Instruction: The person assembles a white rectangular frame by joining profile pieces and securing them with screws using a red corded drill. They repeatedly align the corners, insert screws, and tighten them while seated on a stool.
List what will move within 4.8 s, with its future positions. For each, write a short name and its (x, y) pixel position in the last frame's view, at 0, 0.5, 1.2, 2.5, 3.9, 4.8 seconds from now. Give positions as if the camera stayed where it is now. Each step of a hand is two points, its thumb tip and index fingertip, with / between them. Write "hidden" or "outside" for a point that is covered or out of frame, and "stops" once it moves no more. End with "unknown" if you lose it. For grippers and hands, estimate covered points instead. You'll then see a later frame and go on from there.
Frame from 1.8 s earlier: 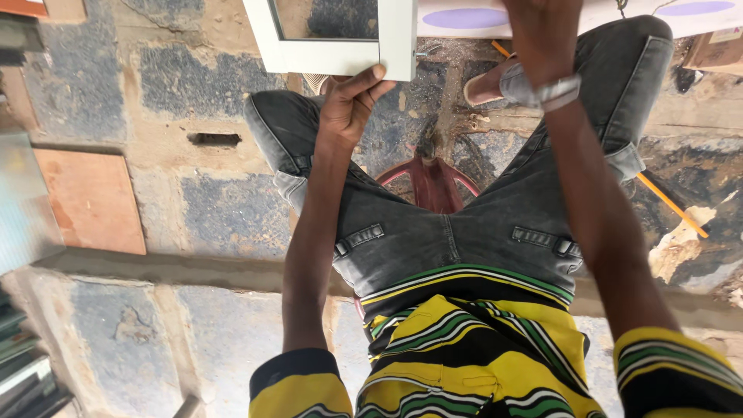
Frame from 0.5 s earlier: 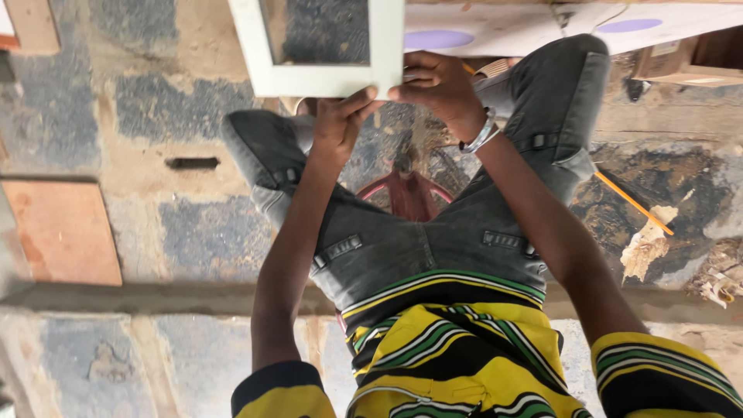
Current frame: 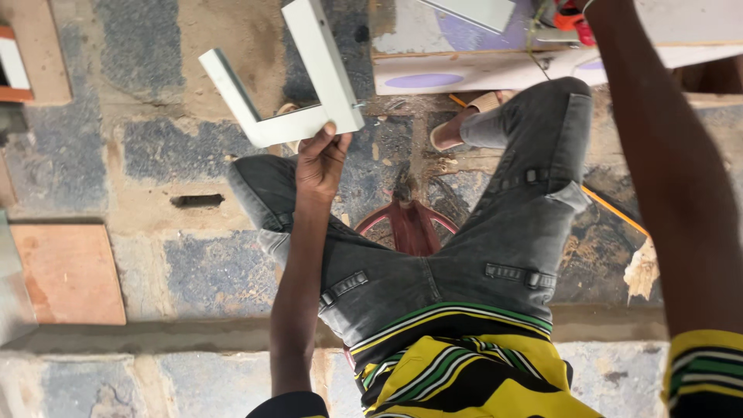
white U-shaped frame: (296, 123) (283, 126) (256, 126) (298, 120) outside outside
red corded drill: (571, 19) (571, 19) (535, 106) (594, 89) (741, 118) (742, 116)
small metal screw: (360, 104) (363, 104) (341, 90) (358, 116) (563, 24) hidden
left hand: (330, 129)/(322, 115) (332, 129)/(329, 116) (304, 120)/(302, 106) (322, 131)/(320, 113) (533, 3)/outside outside

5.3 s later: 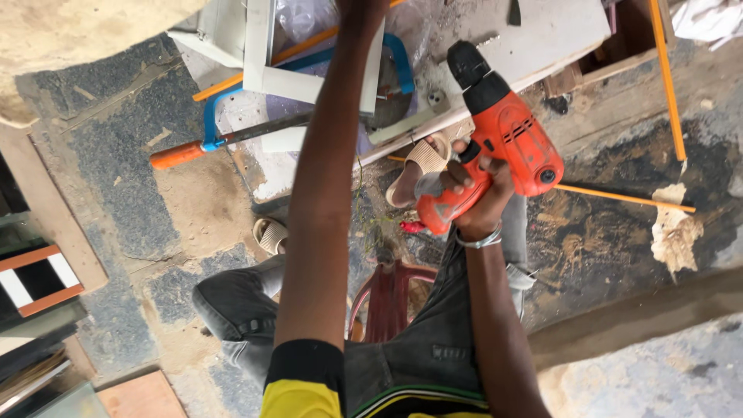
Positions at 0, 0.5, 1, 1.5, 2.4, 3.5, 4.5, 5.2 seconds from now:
red corded drill: (509, 137) (491, 132) (406, 178) (387, 175) (389, 173) (363, 193) (366, 211) (353, 245)
metal screwdriver bit: hidden hidden (274, 213) (272, 216) (255, 206) hidden hidden (249, 208)
right hand: (486, 160)/(477, 137) (462, 163)/(440, 145) (406, 215)/(387, 208) (396, 210)/(371, 203) (397, 207)/(373, 197) (356, 220)/(347, 206) (364, 230)/(357, 222) (352, 245)/(333, 218)

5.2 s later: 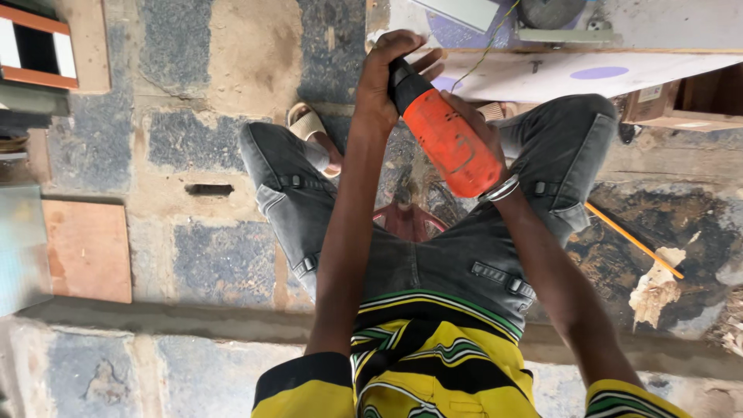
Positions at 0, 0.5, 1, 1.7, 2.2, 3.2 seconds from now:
red corded drill: (447, 137) (414, 174) (403, 183) (401, 182) (403, 182) (447, 152)
metal screwdriver bit: (370, 46) (357, 89) (346, 93) (343, 98) (344, 97) hidden
left hand: (410, 40)/(409, 38) (389, 88)/(382, 78) (381, 99)/(368, 86) (376, 106)/(364, 101) (378, 109)/(364, 101) (405, 38)/(394, 38)
right hand: (440, 140)/(448, 99) (427, 169)/(400, 143) (415, 174)/(390, 153) (419, 164)/(381, 163) (423, 163)/(382, 164) (448, 157)/(436, 125)

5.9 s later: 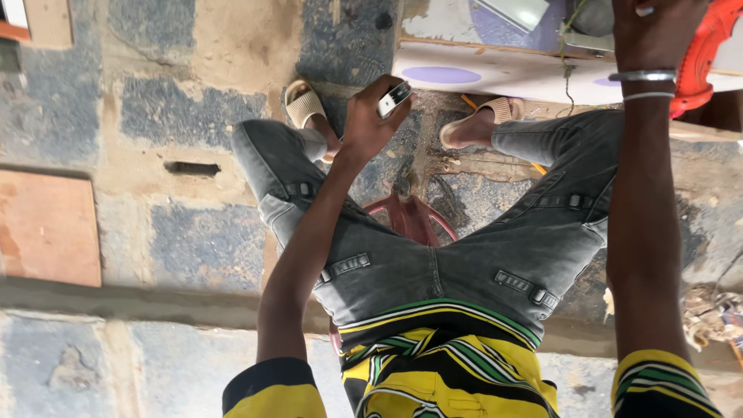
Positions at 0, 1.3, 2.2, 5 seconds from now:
white U-shaped frame: (392, 101) (397, 123) (397, 141) hidden
short white profile piece: (513, 10) (433, 116) (469, 111) hidden
left hand: (410, 99)/(404, 88) (429, 108)/(421, 100) (426, 119)/(436, 98) unknown

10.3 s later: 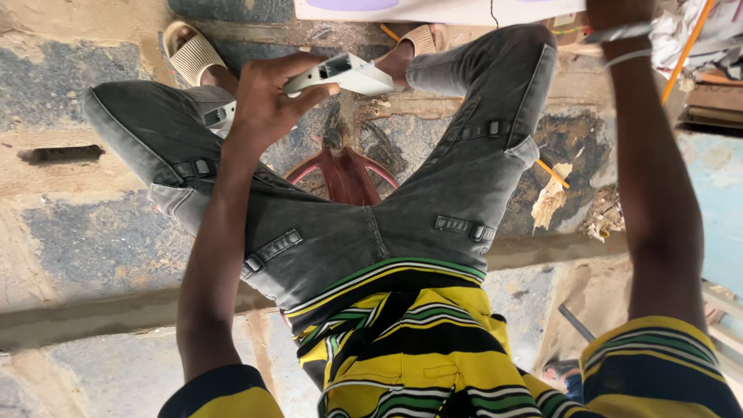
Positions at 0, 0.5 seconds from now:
white U-shaped frame: (311, 79) (285, 74)
left hand: (335, 89)/(331, 70) (304, 85)/(303, 66)

